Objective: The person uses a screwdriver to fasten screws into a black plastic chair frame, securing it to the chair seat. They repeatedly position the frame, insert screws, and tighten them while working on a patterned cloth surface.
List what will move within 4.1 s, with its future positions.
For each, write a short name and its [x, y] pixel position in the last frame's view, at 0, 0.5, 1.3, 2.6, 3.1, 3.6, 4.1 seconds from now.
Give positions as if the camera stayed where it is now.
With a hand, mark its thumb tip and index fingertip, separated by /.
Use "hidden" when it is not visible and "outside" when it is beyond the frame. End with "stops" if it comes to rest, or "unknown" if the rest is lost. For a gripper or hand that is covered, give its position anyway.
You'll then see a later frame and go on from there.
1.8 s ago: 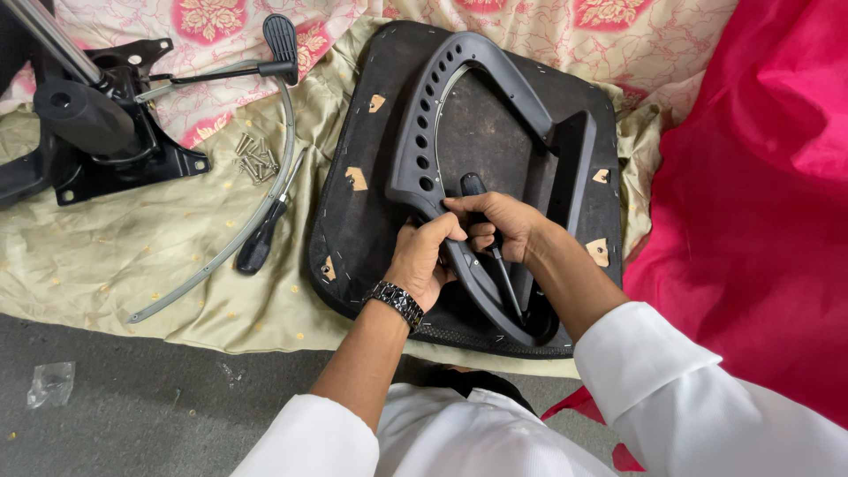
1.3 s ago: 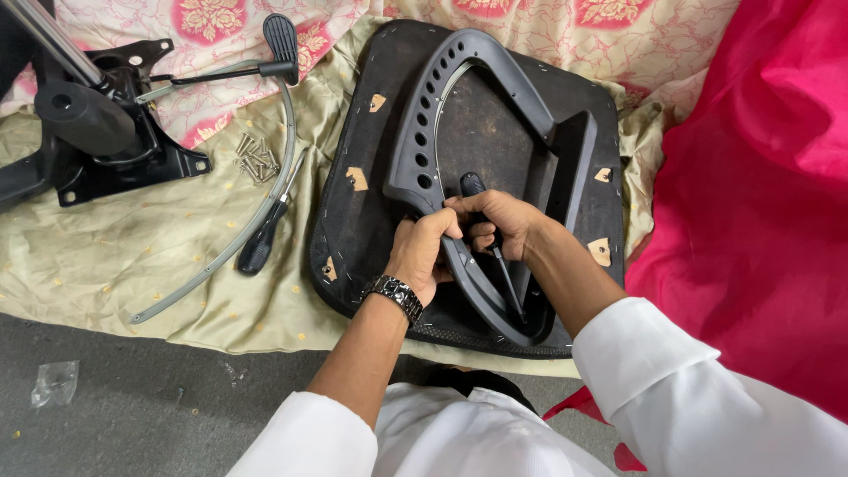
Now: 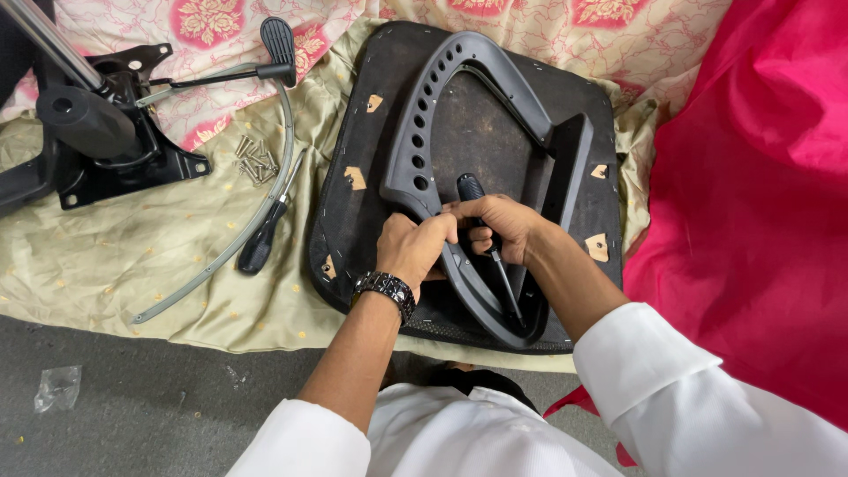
black plastic armrest frame: [409, 186] [408, 189] [411, 185] [419, 179] [427, 171] [471, 146] [571, 117]
black-handled screwdriver: [490, 242] [488, 247] [492, 246] [539, 256] [509, 245] [557, 229] [654, 241]
curved gray trim strip: hidden hidden hidden hidden [500, 98] [502, 99] [538, 156]
left hand: [449, 233]/[442, 240] [456, 230]/[456, 219] [439, 238]/[482, 266] [450, 248]/[482, 252] [461, 251]/[489, 251] [502, 236]/[516, 219] [561, 199]/[572, 175]
right hand: [451, 212]/[449, 212] [451, 221]/[447, 218] [450, 212]/[450, 210] [474, 247]/[493, 251] [483, 287]/[494, 263] [523, 264]/[516, 243] [618, 223]/[610, 214]

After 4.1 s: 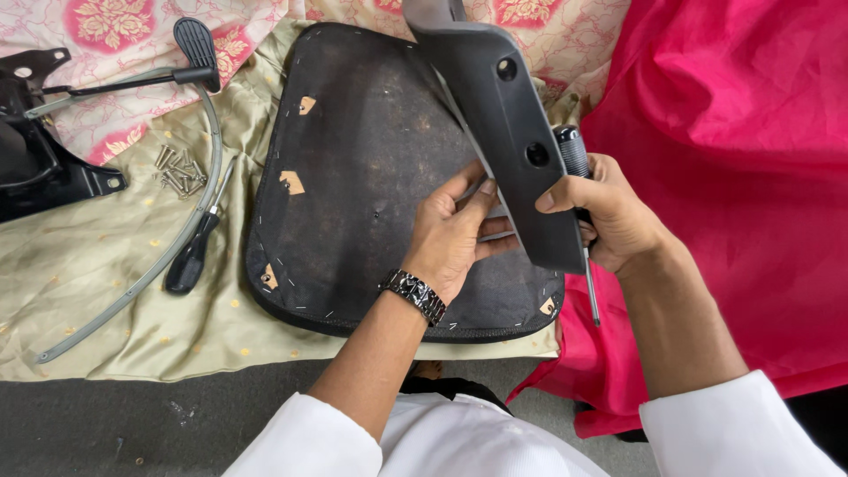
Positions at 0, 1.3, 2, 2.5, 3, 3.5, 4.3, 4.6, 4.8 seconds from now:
black plastic armrest frame: [497, 99] [606, 92] [602, 100] [586, 106] [574, 108] [560, 114] [560, 128] [540, 129] [494, 131]
black-handled screwdriver: [582, 212] [663, 177] [661, 170] [645, 172] [633, 172] [619, 173] [611, 175] [590, 181] [554, 193]
curved gray trim strip: [470, 139] [537, 41] [529, 49] [405, 103] [338, 100] [336, 104] [452, 124] [469, 120] [446, 121]
left hand: [495, 180]/[504, 157] [567, 152]/[562, 103] [569, 192]/[549, 133] [513, 182]/[508, 142] [404, 226]/[414, 213] [331, 216]/[297, 204] [493, 180]/[469, 144] [509, 192]/[483, 145] [483, 190]/[473, 152]
right hand: [548, 198]/[541, 190] [658, 164]/[640, 161] [647, 178]/[631, 172] [632, 192]/[565, 145] [617, 192]/[560, 143] [604, 194]/[546, 135] [598, 197]/[542, 152] [581, 195]/[523, 166] [537, 205]/[504, 177]

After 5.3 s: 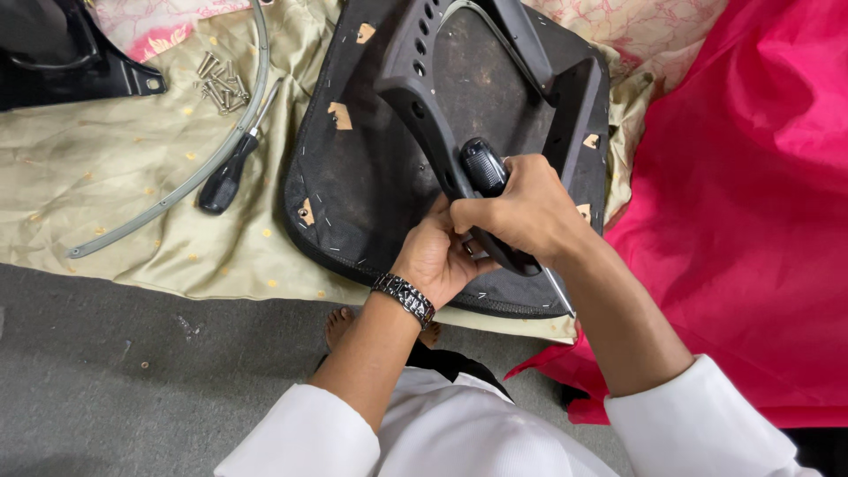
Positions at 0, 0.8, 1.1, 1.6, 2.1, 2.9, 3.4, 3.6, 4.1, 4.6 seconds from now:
black plastic armrest frame: [421, 103] [404, 123] stops
black-handled screwdriver: [501, 192] [562, 207] [621, 211] [575, 219] [593, 186] stops
curved gray trim strip: [458, 7] [502, 45] [516, 61] hidden hidden hidden hidden hidden hidden hidden
left hand: [466, 205]/[477, 192] [401, 172]/[457, 187] [456, 186]/[457, 188] [455, 188]/[457, 184] [454, 183]/[442, 188] [453, 185]/[438, 194] [453, 184]/[444, 193] [453, 184]/[452, 193] [456, 185]/[451, 188] [438, 152]/[439, 160]
right hand: [465, 220]/[477, 219] [486, 193]/[489, 210] [583, 189]/[588, 176] [552, 217]/[571, 191] [553, 208]/[527, 251] [537, 212]/[493, 249] [536, 215]/[491, 249] [533, 217]/[490, 248] [525, 223]/[490, 249] [518, 233]/[488, 248]

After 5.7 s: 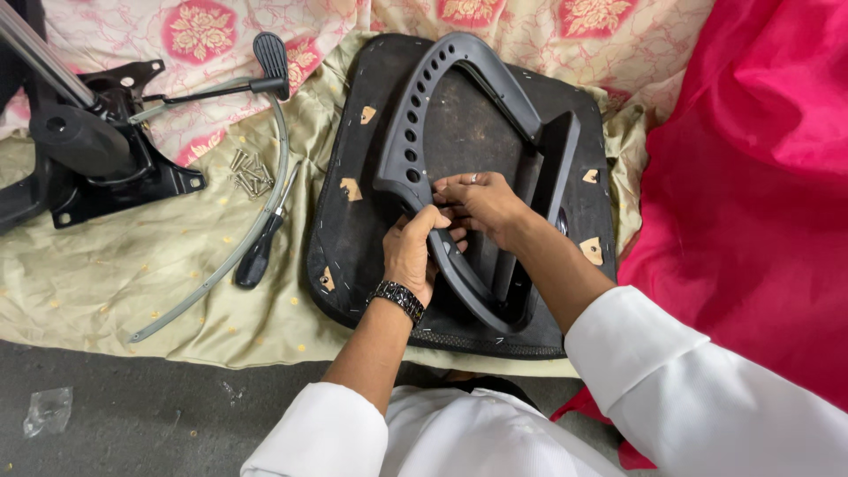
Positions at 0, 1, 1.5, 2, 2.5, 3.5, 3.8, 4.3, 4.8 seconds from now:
black-handled screwdriver: [563, 223] [563, 223] [563, 223] [563, 223] [563, 273] [611, 182] [577, 186] [534, 215] [521, 221]
left hand: [442, 215]/[444, 206] [450, 213]/[448, 217] [472, 246]/[464, 232] [462, 251]/[453, 227] [468, 250]/[455, 228] [468, 235]/[459, 229] [443, 205]/[453, 224] stops
right hand: [441, 189]/[436, 187] [434, 192]/[430, 189] [434, 188]/[430, 185] [552, 142]/[548, 132] [566, 233]/[590, 228] [623, 164]/[713, 117] [571, 167]/[671, 120] [523, 188]/[620, 138] [512, 201]/[604, 144]

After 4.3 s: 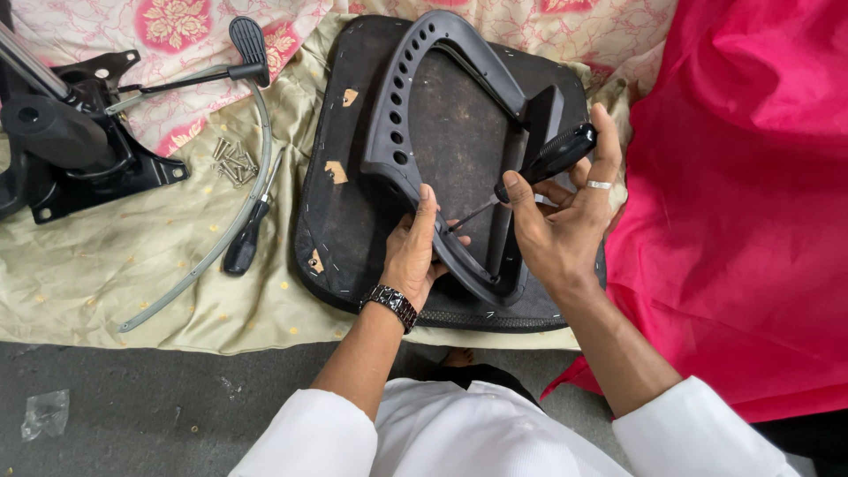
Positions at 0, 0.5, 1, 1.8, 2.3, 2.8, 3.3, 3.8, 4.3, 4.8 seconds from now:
black-handled screwdriver: [523, 179] [515, 181] [489, 183] [502, 176] [501, 176] [511, 184] [507, 188] [501, 187] [491, 186] [498, 188]
left hand: [424, 188]/[445, 208] [427, 187]/[444, 209] [429, 190]/[445, 213] [447, 191]/[453, 226] [446, 190]/[453, 228] [446, 191]/[454, 226] [451, 193]/[455, 223] [453, 197]/[450, 222] [449, 193]/[450, 223] [445, 192]/[452, 226]
right hand: [510, 171]/[601, 117] [499, 183]/[587, 122] [476, 188]/[518, 124] [496, 165]/[550, 126] [513, 171]/[547, 128] [525, 188]/[564, 148] [516, 193]/[552, 148] [520, 186]/[537, 141] [509, 183]/[523, 139] [531, 184]/[537, 138]

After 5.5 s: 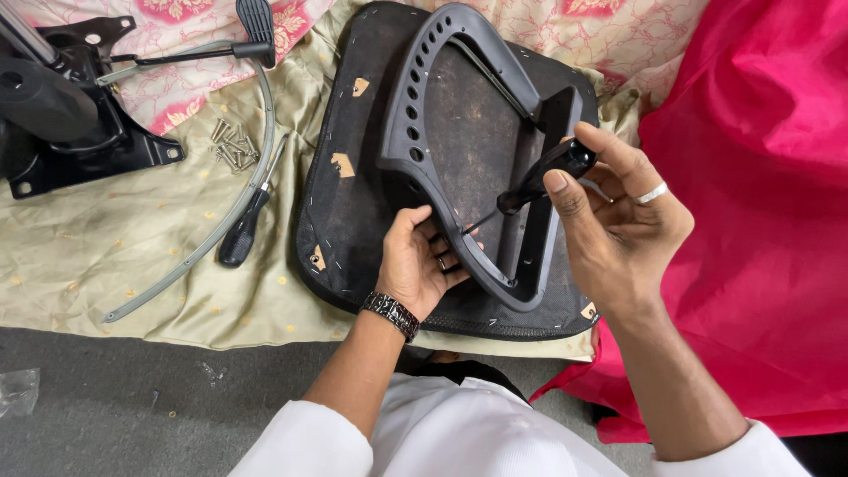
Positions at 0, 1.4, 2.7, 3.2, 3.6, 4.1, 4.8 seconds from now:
black plastic armrest frame: [408, 160] [404, 135] [411, 157] stops
black-handled screwdriver: [527, 189] [571, 150] [532, 251] [525, 255] [545, 254] [556, 276] [550, 279]
left hand: [427, 210]/[458, 222] [464, 216]/[469, 200] [411, 198]/[461, 217] [476, 227]/[447, 216] [473, 234]/[460, 217] [468, 237]/[457, 218] [466, 236]/[449, 213]
right hand: [556, 177]/[584, 131] [577, 134]/[674, 62] [482, 235]/[476, 229] [477, 229]/[486, 231] [494, 231]/[473, 235] [506, 251]/[484, 252] [503, 258]/[483, 253]

